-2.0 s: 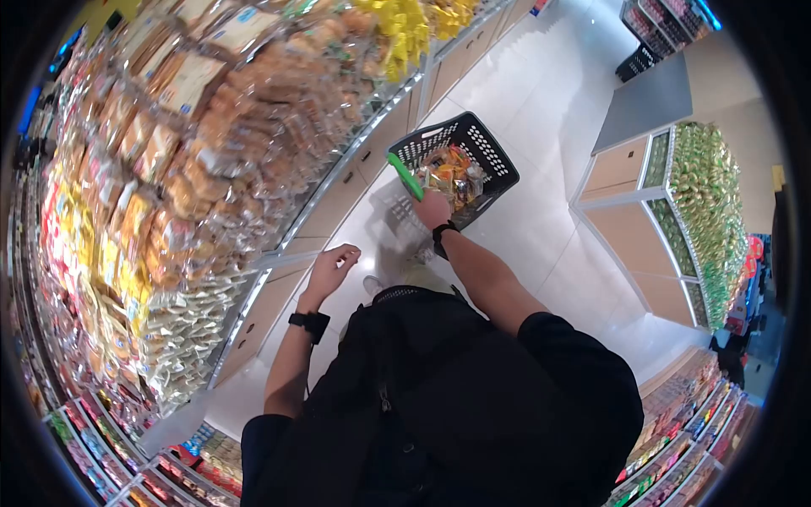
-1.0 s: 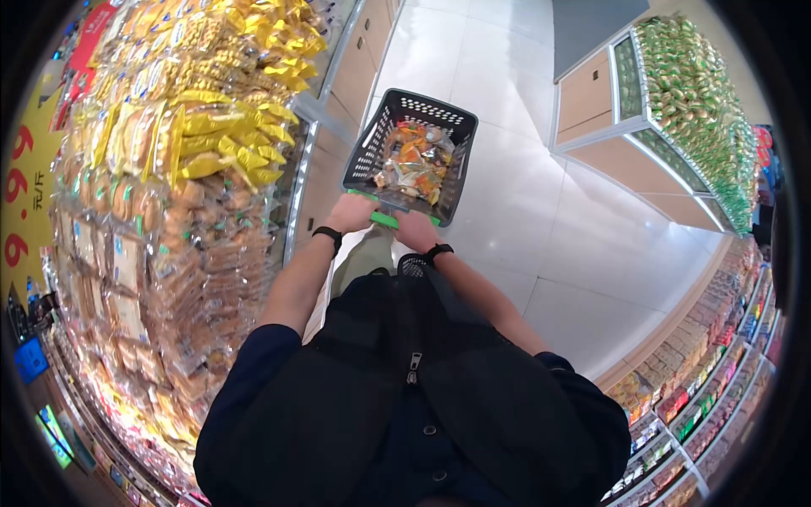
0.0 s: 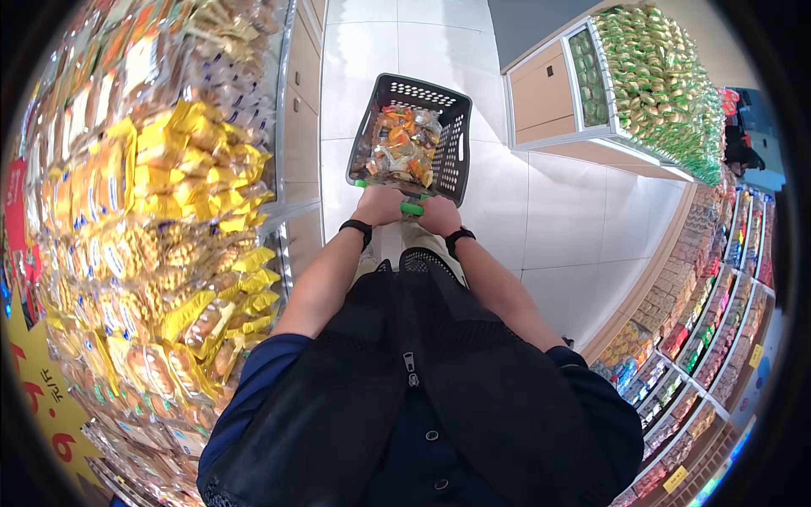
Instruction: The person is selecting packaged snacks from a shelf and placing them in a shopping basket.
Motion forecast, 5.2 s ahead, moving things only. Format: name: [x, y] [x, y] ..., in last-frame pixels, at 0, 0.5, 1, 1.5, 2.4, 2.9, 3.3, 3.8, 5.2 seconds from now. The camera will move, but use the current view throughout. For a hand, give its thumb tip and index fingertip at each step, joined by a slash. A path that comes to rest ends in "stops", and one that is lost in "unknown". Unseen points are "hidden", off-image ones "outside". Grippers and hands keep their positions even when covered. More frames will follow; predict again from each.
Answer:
black shopping basket with green handle: [411, 139] [436, 78] [439, 35] outside outside outside outside outside outside
left hand: [396, 208]/[394, 206] [433, 132]/[431, 132] [432, 73]/[434, 73] [431, 21]/[428, 24] outside outside outside outside outside
right hand: [418, 213]/[421, 210] [457, 137]/[455, 137] [460, 76]/[458, 77] [449, 26]/[451, 29] outside outside outside outside outside

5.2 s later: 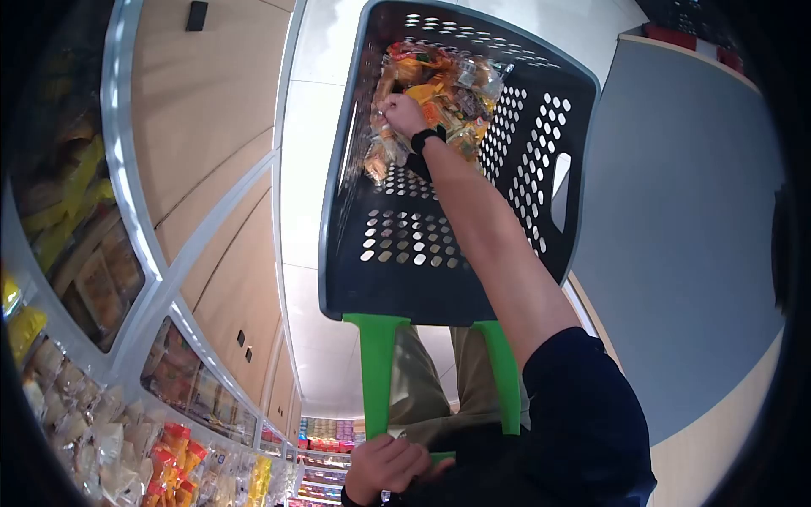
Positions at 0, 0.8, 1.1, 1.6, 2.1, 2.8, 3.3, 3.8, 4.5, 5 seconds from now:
black shopping basket with green handle: [454, 171] [592, 321] [592, 321] [547, 295] [520, 287] [487, 325] [479, 361] [481, 307] [443, 339] [394, 364]
clear pack of speckled toast with blue logo: [390, 127] [479, 506] outside outside outside outside [157, 500] outside outside outside
left hand: [447, 450]/[413, 460] outside unknown

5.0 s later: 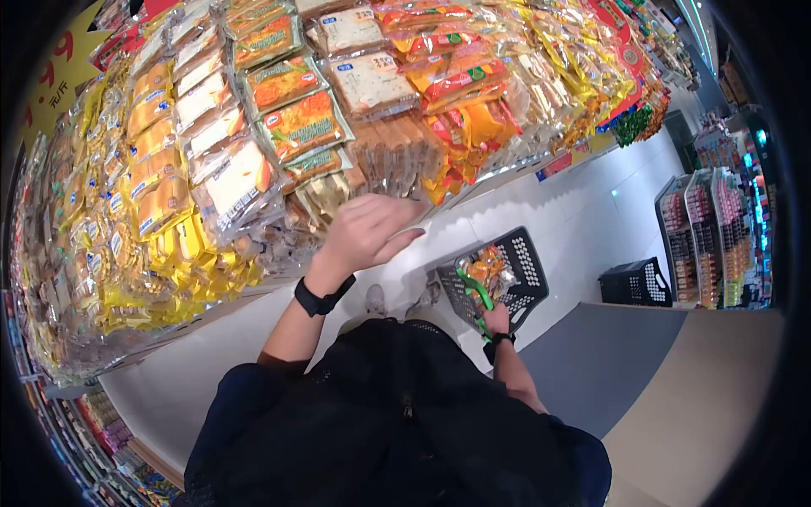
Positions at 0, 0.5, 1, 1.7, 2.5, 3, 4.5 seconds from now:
black shopping basket with green handle: [494, 279] [493, 307] [483, 330] [409, 347] [392, 360] [428, 352] [407, 308]
left hand: [417, 230]/[419, 205] [379, 309]/[372, 303] [388, 338]/[384, 330] [214, 279]/[226, 267] [343, 391]/[349, 382] [373, 396]/[366, 387] [368, 355]/[367, 349]
right hand: [480, 303]/[486, 304] [458, 322]/[466, 320] [441, 352]/[448, 349] [375, 382]/[388, 381] [368, 395]/[369, 394] [408, 366]/[404, 369] [390, 314]/[390, 316]

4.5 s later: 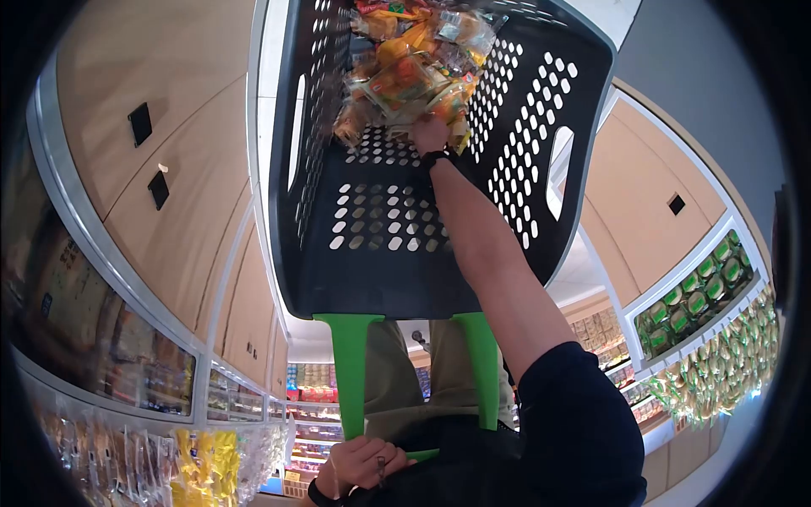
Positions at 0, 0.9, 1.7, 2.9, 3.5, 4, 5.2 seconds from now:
black shopping basket with green handle: [431, 146] [448, 164] hidden outside outside outside outside
clear pack of white sandwich bread with orange edge: hidden [382, 104] outside hidden hidden hidden hidden
left hand: [407, 451]/[395, 452] [415, 464]/[400, 472] outside unknown
right hand: [415, 115]/[419, 115] [382, 110]/[397, 107] unknown

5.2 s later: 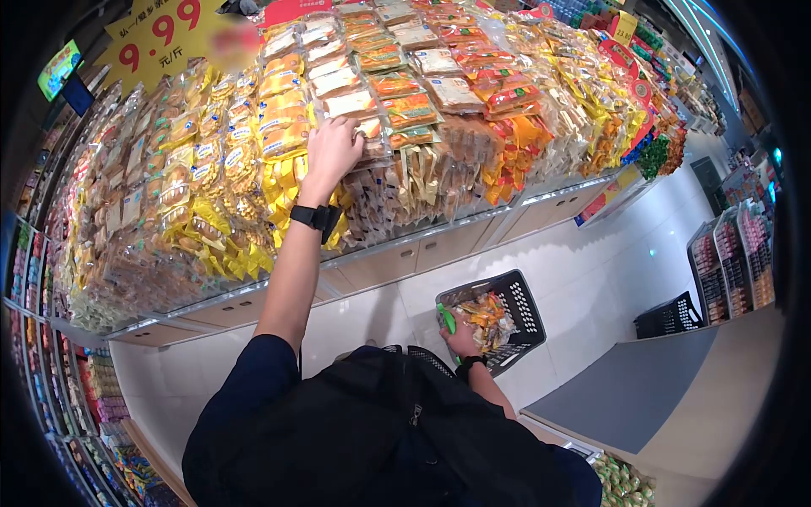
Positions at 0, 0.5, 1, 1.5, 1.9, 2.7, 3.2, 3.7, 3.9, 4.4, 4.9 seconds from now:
black shopping basket with green handle: [492, 321] [501, 321] [482, 327] [416, 337] [385, 352] [347, 393] [314, 395] [313, 380] [323, 383] [383, 383] [422, 350]
left hand: [357, 131]/[352, 125] [360, 134]/[351, 122] [397, 293]/[389, 287] [308, 329]/[310, 327] [303, 340]/[307, 336] [284, 399]/[299, 393] [256, 395]/[268, 390] [260, 389]/[269, 391] [270, 396]/[279, 397] [319, 389]/[325, 389] [363, 366]/[372, 369]
right hand: [441, 328]/[451, 310] [446, 330]/[457, 310] [444, 350]/[453, 351] [384, 366]/[396, 364] [352, 377]/[368, 373] [312, 416]/[316, 409] [273, 419]/[283, 415] [272, 411]/[278, 410] [282, 413]/[286, 410] [330, 410]/[333, 406] [374, 387]/[377, 384]

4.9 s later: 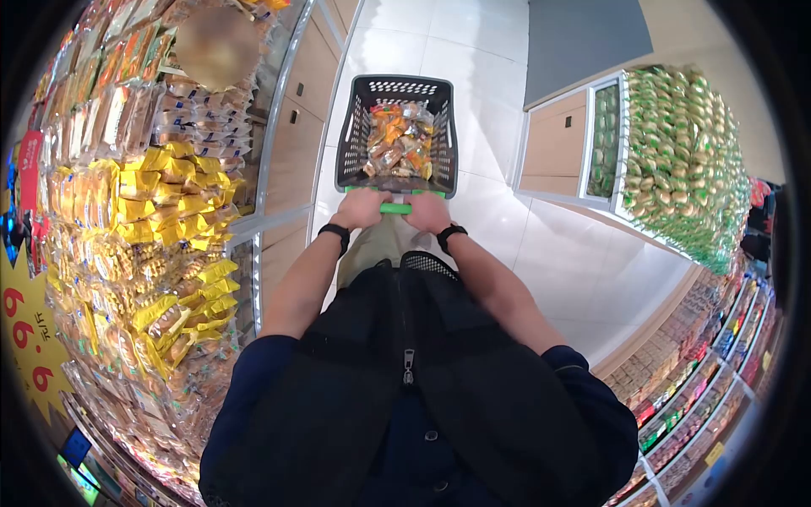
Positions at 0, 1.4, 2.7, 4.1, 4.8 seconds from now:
black shopping basket with green handle: [398, 136] outside outside [410, 0] outside
left hand: [379, 208]/[387, 200] [415, 15]/[422, 18] outside outside outside
right hand: [408, 209]/[408, 205] [443, 15]/[442, 16] outside [427, 19]/[424, 19] [429, 8]/[426, 9]

